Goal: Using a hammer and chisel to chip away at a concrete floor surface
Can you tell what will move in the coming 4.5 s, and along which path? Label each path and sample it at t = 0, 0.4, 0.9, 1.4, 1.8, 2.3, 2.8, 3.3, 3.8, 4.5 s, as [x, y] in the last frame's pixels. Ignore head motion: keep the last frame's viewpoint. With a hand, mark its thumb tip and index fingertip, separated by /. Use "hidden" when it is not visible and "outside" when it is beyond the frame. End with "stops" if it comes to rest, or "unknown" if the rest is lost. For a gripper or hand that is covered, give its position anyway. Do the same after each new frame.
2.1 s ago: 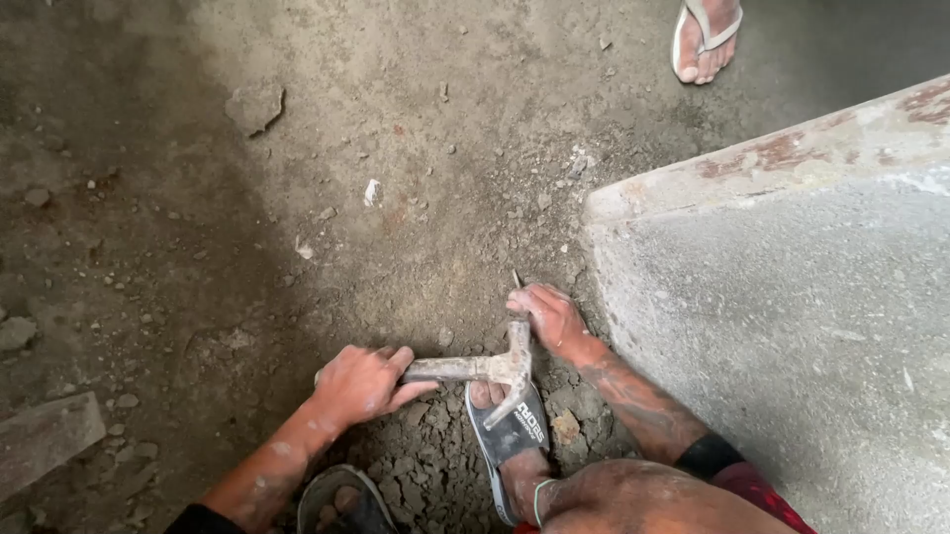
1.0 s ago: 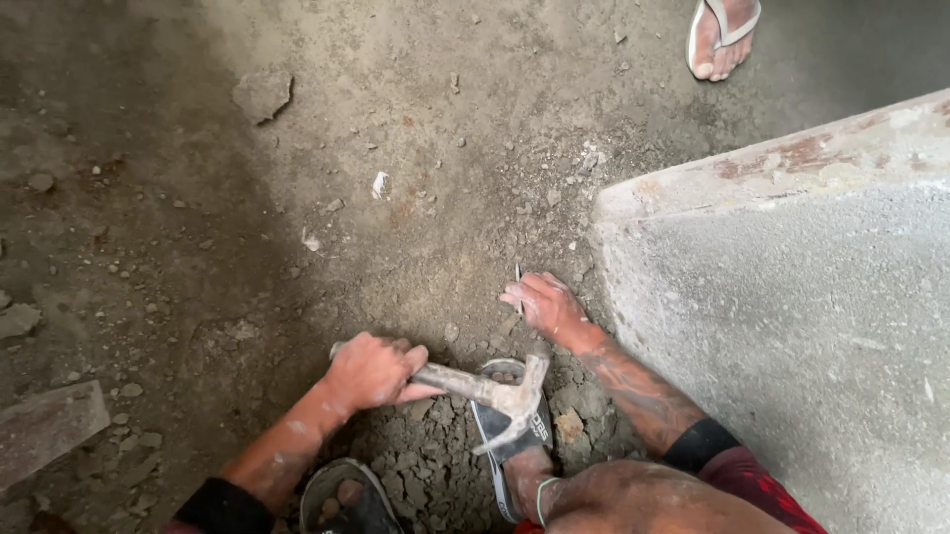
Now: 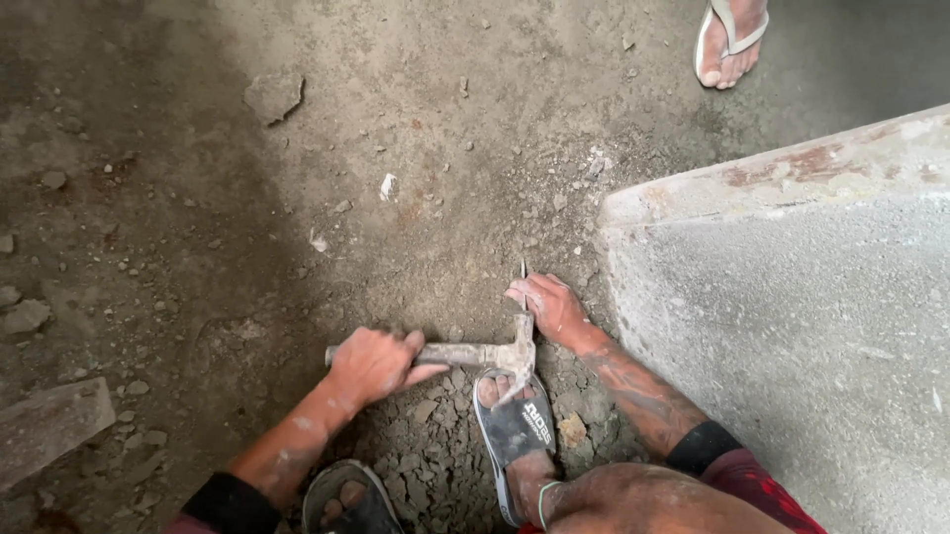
dusty claw hammer: [463, 355] [467, 358] [469, 353] [489, 360] [481, 355] [475, 321] [484, 365] [467, 322] [464, 314] [352, 227]
thin metal nail chisel: [524, 285] [530, 274] [526, 267] [529, 257] [533, 262] [531, 256] [527, 258] [526, 253] [526, 249] hidden
left hand: [437, 372]/[407, 356] [444, 377]/[411, 354] [442, 369]/[411, 347] [457, 373]/[426, 346] [449, 371]/[417, 346] [461, 342]/[419, 335] [454, 380]/[422, 353] [447, 344]/[411, 335] [445, 336]/[408, 322] [322, 252]/[250, 249]
right hand: [520, 294]/[515, 292] [521, 286]/[514, 281] [516, 276]/[517, 270] [529, 266]/[522, 261] [520, 270]/[517, 264] [528, 264]/[515, 264] [521, 264]/[516, 262] [536, 261]/[522, 263] [528, 256]/[518, 254] [501, 237]/[487, 221]

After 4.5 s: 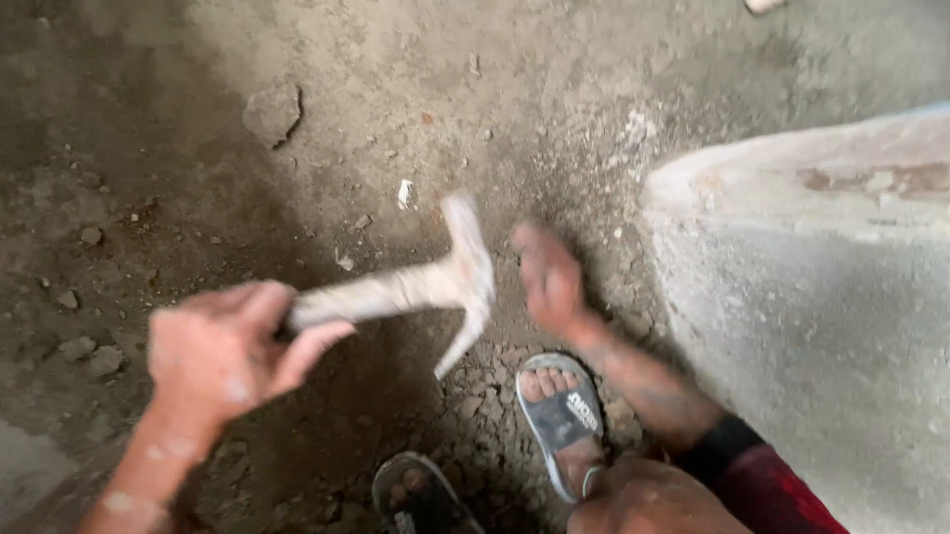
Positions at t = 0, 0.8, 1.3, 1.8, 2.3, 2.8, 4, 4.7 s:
dusty claw hammer: [371, 295] [470, 261] [518, 297] [574, 273] [581, 311] [552, 305] [523, 259] [530, 217]
thin metal nail chisel: hidden hidden hidden outside hidden hidden hidden [613, 142]
left hand: [344, 333]/[274, 339] [483, 342]/[462, 377] [507, 326]/[505, 394] [564, 284]/[550, 360] [565, 316]/[548, 382] [544, 310]/[527, 368] [532, 287]/[542, 302] [532, 250]/[535, 290]
right hand: [531, 262]/[515, 241] [651, 438]/[661, 429] unknown

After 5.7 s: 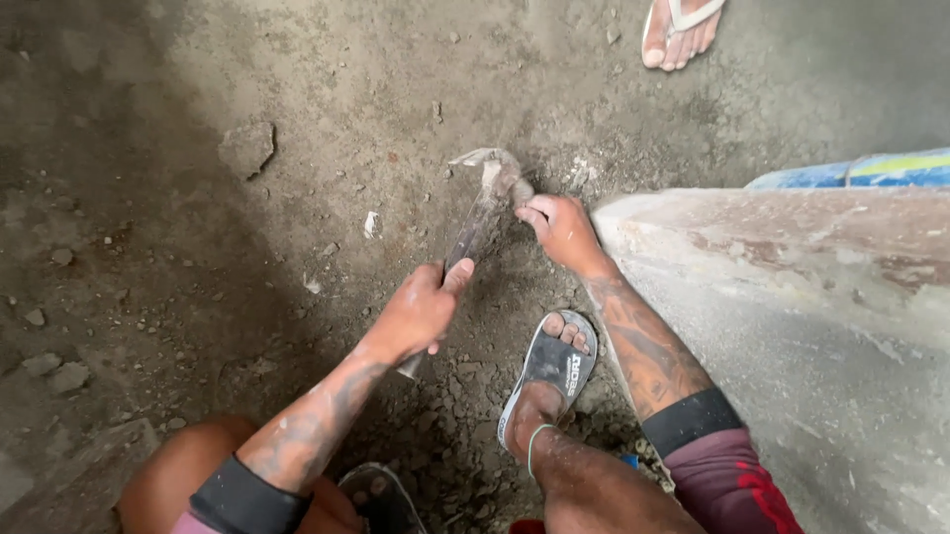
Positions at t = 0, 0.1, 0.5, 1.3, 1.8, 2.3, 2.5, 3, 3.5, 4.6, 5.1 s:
dusty claw hammer: [473, 230] [471, 212] [472, 210] [467, 226] [470, 212] [468, 241] [459, 227] [483, 210] [511, 216] [487, 172] [482, 205]
thin metal nail chisel: [522, 206] [526, 202] [522, 206] [522, 210] [522, 212] [519, 210] [524, 218] [554, 193] [543, 191] [532, 185] [530, 188]
left hand: [471, 271]/[453, 311] [469, 267]/[457, 303] [471, 260]/[457, 298] [466, 274]/[449, 308] [470, 261]/[453, 301] [474, 277]/[456, 319] [461, 268]/[448, 310] [471, 256]/[469, 300] [515, 258]/[482, 288] [495, 234]/[478, 271] [484, 242]/[472, 280]
right hand: [516, 207]/[524, 218] [516, 208]/[522, 215] [515, 212]/[519, 221] [514, 210]/[513, 208] [515, 218]/[523, 230] [515, 212]/[519, 218] [517, 221]/[525, 239] [544, 198]/[539, 202] [541, 190]/[540, 193] [529, 182]/[529, 186] [525, 190]/[524, 187]

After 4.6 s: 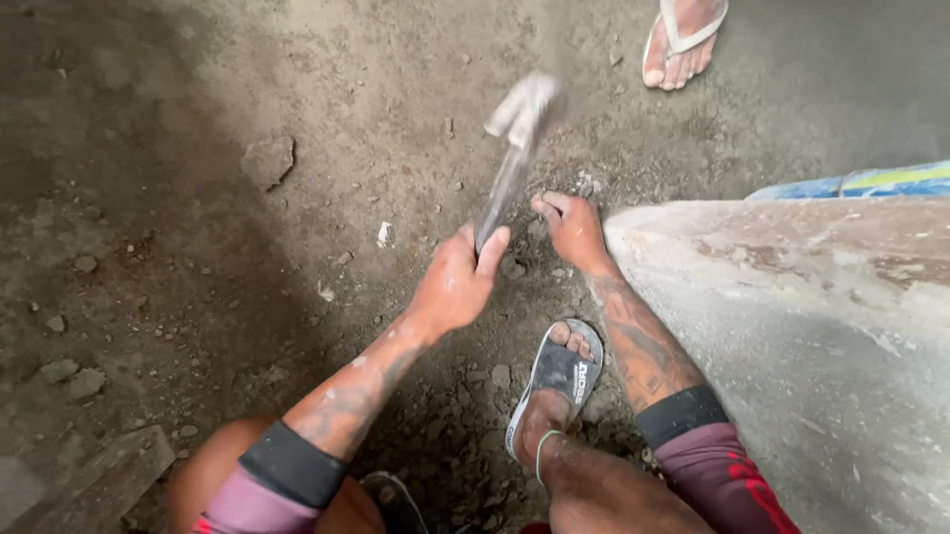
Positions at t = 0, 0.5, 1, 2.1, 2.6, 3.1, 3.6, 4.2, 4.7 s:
dusty claw hammer: [503, 185] [496, 217] [490, 211] [517, 229] [553, 253] [567, 288] [570, 295] [524, 248] [559, 212]
thin metal nail chisel: [540, 200] [538, 203] hidden [574, 286] hidden hidden hidden [575, 263] [575, 256]
left hand: [510, 243]/[493, 279] [498, 252]/[486, 288] [489, 248]/[479, 284] [520, 275]/[498, 303] [551, 306]/[530, 322] [553, 325]/[520, 342] [551, 334]/[522, 347] [512, 300]/[481, 323] [552, 253]/[535, 290]
right hand: [537, 197]/[537, 202] [534, 205]/[532, 202] [525, 236]/[525, 236] [563, 292]/[557, 286] [603, 264]/[604, 253] [597, 274]/[582, 289] [583, 283]/[591, 285] [570, 270]/[575, 258] [554, 270]/[561, 252]

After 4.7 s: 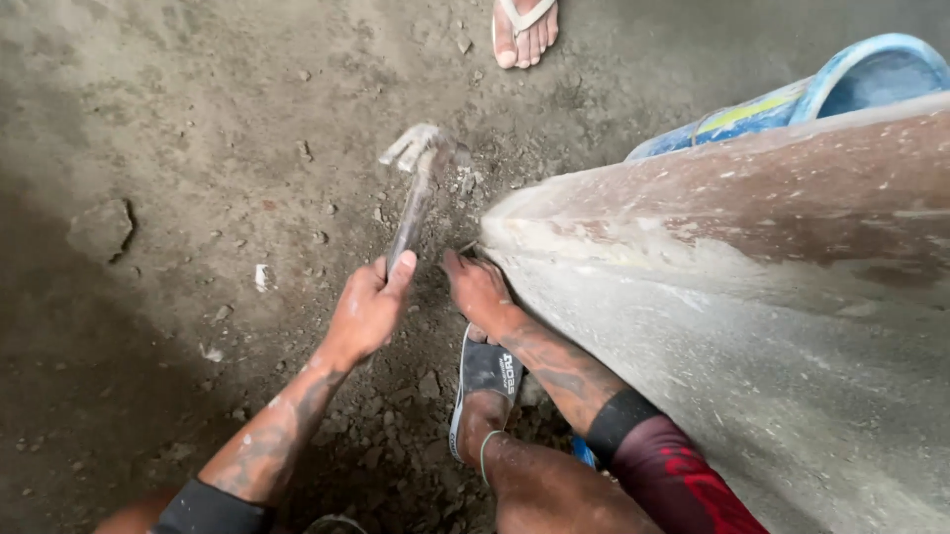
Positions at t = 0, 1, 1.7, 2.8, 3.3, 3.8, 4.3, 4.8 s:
dusty claw hammer: [407, 220] [432, 277] [439, 280] [431, 230] [447, 242] [448, 226] [403, 192] [271, 355]
thin metal nail chisel: [465, 249] [442, 318] hidden [449, 304] [455, 309] [453, 316] [451, 312] [441, 317]
left hand: [409, 263]/[403, 304] [426, 310]/[408, 346] [441, 311]/[418, 342] [440, 268]/[416, 314] [442, 251]/[416, 296] [450, 237]/[429, 267] [402, 273]/[374, 284] [297, 418]/[301, 427]
right hand: [447, 269]/[450, 249] [440, 317]/[429, 323] [451, 316]/[443, 312] [451, 307]/[442, 307] [452, 310]/[442, 310] [453, 315]/[443, 316] [452, 312]/[442, 318] [443, 315]/[438, 312]

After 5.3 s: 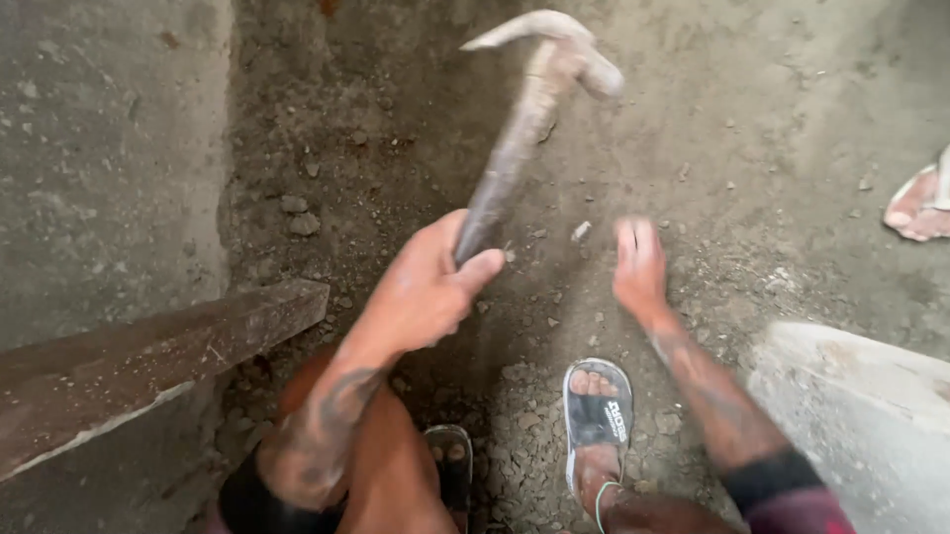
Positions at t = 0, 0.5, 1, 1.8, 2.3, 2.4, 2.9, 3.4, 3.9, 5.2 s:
dusty claw hammer: [509, 160] [319, 211] [407, 233] [539, 205] [555, 207] [554, 196] [458, 286] [432, 329] [440, 325] [510, 400]
thin metal nail chisel: hidden hidden hidden [581, 218] [583, 219] [584, 220] [604, 268] hidden hidden [553, 331]
flat broken concrete piece: [540, 123] hidden hidden hidden hidden hidden [599, 276] [608, 313] hidden hidden
left hand: [492, 257]/[493, 262] [365, 298]/[353, 317] [433, 303]/[419, 324] [522, 279]/[503, 294] [536, 261]/[510, 272] [535, 257]/[508, 271] [452, 345]/[438, 369] [426, 383]/[415, 384] [427, 388]/[412, 405] [462, 424]/[453, 414]
right hand: [629, 234]/[621, 233] [470, 235]/[503, 236] [514, 343]/[505, 344] [578, 212]/[580, 224] [581, 217]/[594, 234] [579, 218]/[589, 235] [602, 272]/[598, 287] [641, 280]/[636, 290] [684, 425]/[684, 428] [561, 340]/[546, 337]

